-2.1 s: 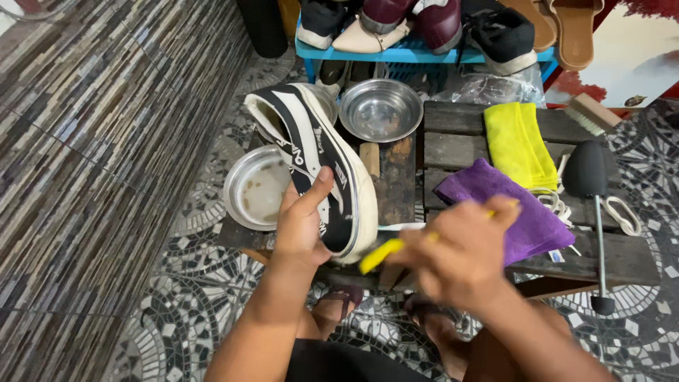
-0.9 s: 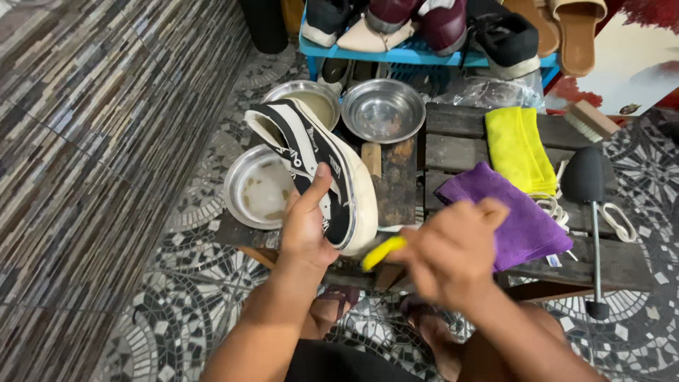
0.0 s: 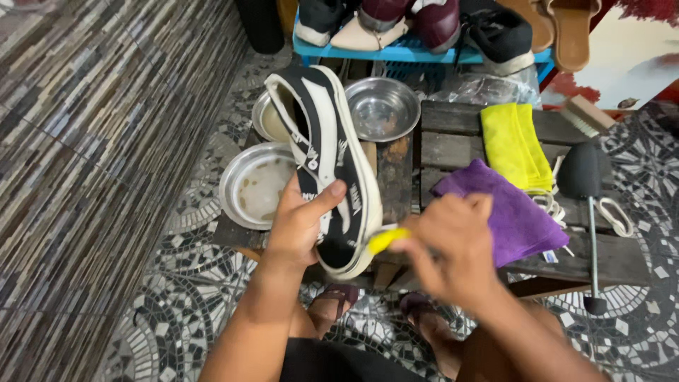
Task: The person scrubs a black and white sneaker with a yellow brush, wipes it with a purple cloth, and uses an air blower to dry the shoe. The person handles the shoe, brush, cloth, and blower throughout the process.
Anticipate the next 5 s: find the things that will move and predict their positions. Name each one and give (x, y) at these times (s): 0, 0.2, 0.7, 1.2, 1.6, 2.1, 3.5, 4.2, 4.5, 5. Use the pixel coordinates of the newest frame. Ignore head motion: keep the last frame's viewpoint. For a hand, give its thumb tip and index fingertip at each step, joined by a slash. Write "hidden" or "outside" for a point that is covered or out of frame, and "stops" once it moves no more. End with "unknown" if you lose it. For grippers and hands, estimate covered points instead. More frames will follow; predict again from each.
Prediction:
black and white sneaker: (329, 170) (328, 172) (334, 176) (295, 168) (226, 161) (219, 172) (236, 183) (301, 186) (326, 189) (342, 191)
yellow brush: (401, 236) (409, 226) (421, 217) (415, 175) (329, 202) (266, 197) (285, 201) (370, 193) (423, 203) (423, 203)
purple cloth: (507, 212) (507, 212) (507, 212) (507, 212) (507, 212) (507, 212) (507, 212) (507, 212) (507, 212) (434, 204)
left hand: (343, 181)/(333, 159) (341, 182)/(332, 156) (341, 174)/(336, 158) (302, 176)/(300, 161) (229, 167)/(237, 155) (201, 156)/(227, 156) (213, 163)/(239, 162) (284, 160)/(305, 161) (320, 163)/(330, 167) (333, 167)/(349, 173)
right hand: (395, 243)/(401, 239) (401, 234)/(407, 229) (399, 212)/(400, 221) (424, 172)/(409, 186) (375, 204)/(368, 196) (320, 188)/(323, 184) (339, 205)/(344, 202) (401, 193)/(397, 189) (397, 179)/(402, 170) (430, 183)/(444, 176)

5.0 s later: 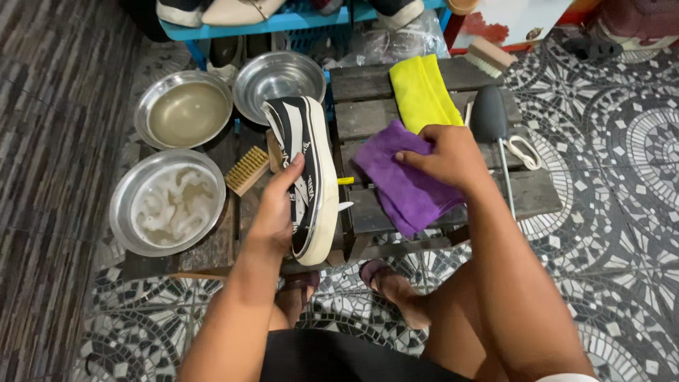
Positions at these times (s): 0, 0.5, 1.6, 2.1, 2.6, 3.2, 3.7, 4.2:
black and white sneaker: (307, 177) (339, 181) (323, 149) (289, 152) (278, 158) (267, 180) (253, 181) (225, 192)
purple cloth: (408, 178) (392, 176) (368, 231) (399, 264) (361, 260) (353, 259) (346, 260) (369, 254)
left hand: (293, 153)/(313, 156) (337, 156)/(348, 159) (329, 147)/(322, 164) (274, 131)/(297, 132) (261, 149)/(280, 130) (302, 182)/(278, 146) (279, 184)/(247, 147) (268, 188)/(228, 163)
right hand: (402, 157)/(417, 148) (384, 183)/(400, 167) (353, 291)/(360, 260) (374, 262)/(371, 241) (338, 230)/(353, 195) (341, 218)/(334, 194) (337, 230)/(337, 192) (363, 244)/(372, 200)

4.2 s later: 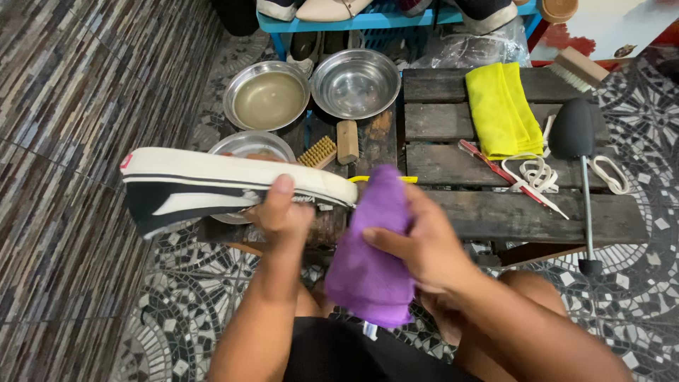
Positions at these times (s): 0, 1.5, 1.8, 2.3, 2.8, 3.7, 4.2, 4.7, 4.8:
black and white sneaker: (236, 186) (340, 179) (347, 180) (335, 167) (321, 171) (334, 178) (325, 174) (337, 164) (337, 163)
purple cloth: (373, 249) (459, 164) (453, 162) (387, 255) (466, 223) (500, 205) (518, 196) stops
left hand: (276, 183)/(239, 158) (354, 144)/(326, 159) (332, 186)/(339, 160) (339, 164)/(335, 153) (307, 179)/(339, 152) (314, 169)/(333, 143) (314, 170)/(325, 148) (326, 165)/(316, 130) (327, 168)/(315, 129)
right hand: (368, 239)/(378, 197) (468, 132)/(492, 99) (449, 149)/(482, 99) (374, 283)/(337, 272) (460, 216)/(433, 183) (433, 223)/(442, 183) (460, 153)/(465, 163) (379, 223)/(377, 165) (379, 208)/(382, 158)

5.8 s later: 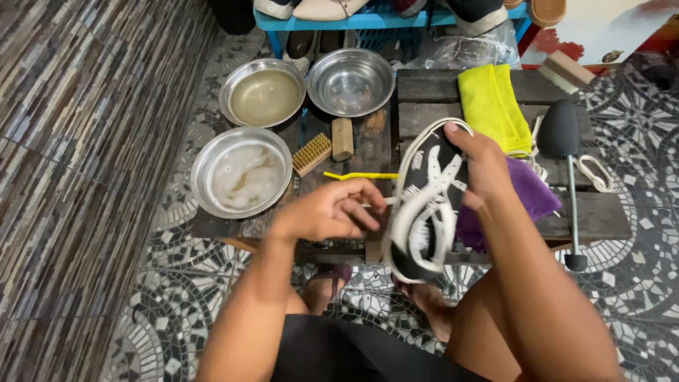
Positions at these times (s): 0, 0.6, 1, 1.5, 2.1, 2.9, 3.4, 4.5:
black and white sneaker: (428, 199) (383, 196) (324, 170) (321, 170) (356, 187) (374, 188) (378, 193) (381, 192)
yellow brush: (363, 175) (363, 175) (361, 179) (381, 181) (439, 154) (451, 173) stops
white toothbrush: (388, 201) (372, 201) (361, 202) (373, 188) (425, 155) (431, 167) stops
left hand: (358, 232)/(381, 203) (392, 197)/(390, 174) (328, 153)/(324, 147) (326, 152)/(320, 147) (365, 169)/(358, 159) (375, 162)/(363, 174) (375, 177)/(353, 181) (386, 192)/(380, 178)
right hand: (444, 126)/(442, 138) (451, 117)/(406, 129) (368, 204)/(366, 194) (411, 205)/(406, 189) (444, 171)/(444, 176) (395, 200)/(398, 177) (387, 209)/(393, 182) (398, 194)/(397, 173)

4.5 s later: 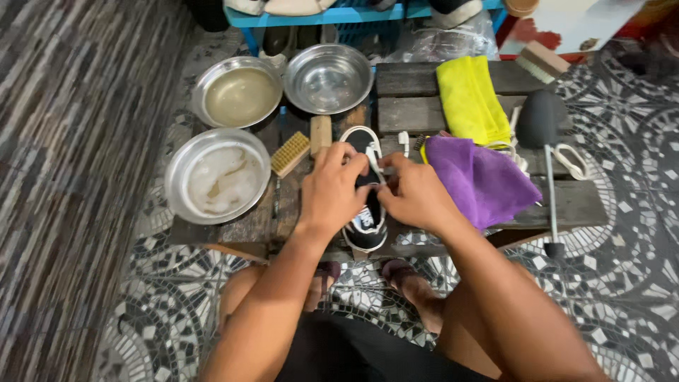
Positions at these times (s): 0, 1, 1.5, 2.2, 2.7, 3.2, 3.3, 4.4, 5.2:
black and white sneaker: (362, 189) (374, 188) (381, 198) (370, 193) stops
black shoe tree with metal spring rod (blower): (547, 160) (542, 116) (428, 199) (443, 257) (436, 247) (433, 240) (435, 241) (411, 254) (401, 263)
white shoelace: (513, 155) (533, 131) stops
left hand: (367, 189)/(360, 174) (385, 184)/(389, 178) (367, 169)/(368, 163) (359, 167)/(360, 158) (358, 172)/(358, 159) (350, 174)/(365, 165) (353, 175)/(366, 165) (353, 177)/(367, 170) (366, 168)/(375, 161)
right hand: (379, 190)/(378, 168) (537, 144)/(546, 134) (431, 209)/(425, 176) (424, 247)/(414, 245) (421, 236)/(412, 227) (429, 232)/(420, 205) (431, 232)/(411, 196) (390, 213)/(386, 196) (399, 250)/(397, 219)

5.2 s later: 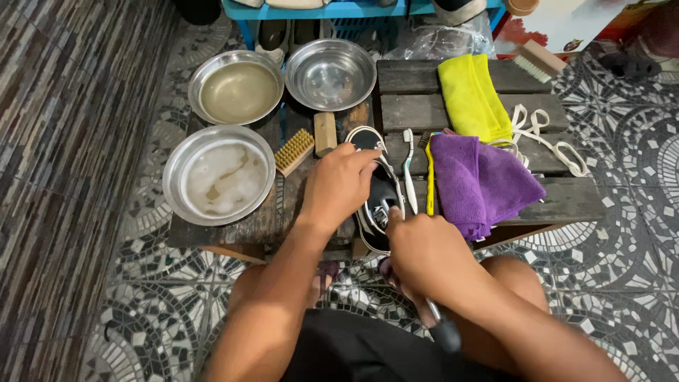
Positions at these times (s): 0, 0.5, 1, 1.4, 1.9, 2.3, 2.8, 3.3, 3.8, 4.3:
black and white sneaker: (375, 189) (371, 189) (370, 190) (372, 190) (371, 189) (365, 178) (359, 169) (346, 167) (335, 160) (346, 162)
black shoe tree with metal spring rod (blower): (408, 260) (401, 236) (396, 232) (396, 231) (395, 236) (414, 184) (423, 152) (407, 181) (371, 193) (404, 157)
left hand: (371, 165)/(379, 158) (378, 177)/(379, 181) (365, 213)/(366, 161) (370, 193)/(366, 167) (364, 250)/(352, 187) (389, 226)/(347, 150) (354, 175)/(339, 101) (342, 188)/(353, 140) (325, 177)/(341, 136) (350, 184)/(345, 130)
right hand: (403, 247)/(401, 216) (385, 209)/(392, 205) (401, 265)/(388, 209) (406, 250)/(385, 216) (385, 241)/(380, 228) (387, 175)/(390, 178) (391, 176)/(398, 164) (381, 192)/(383, 190) (359, 195)/(370, 202) (372, 185)/(376, 180)

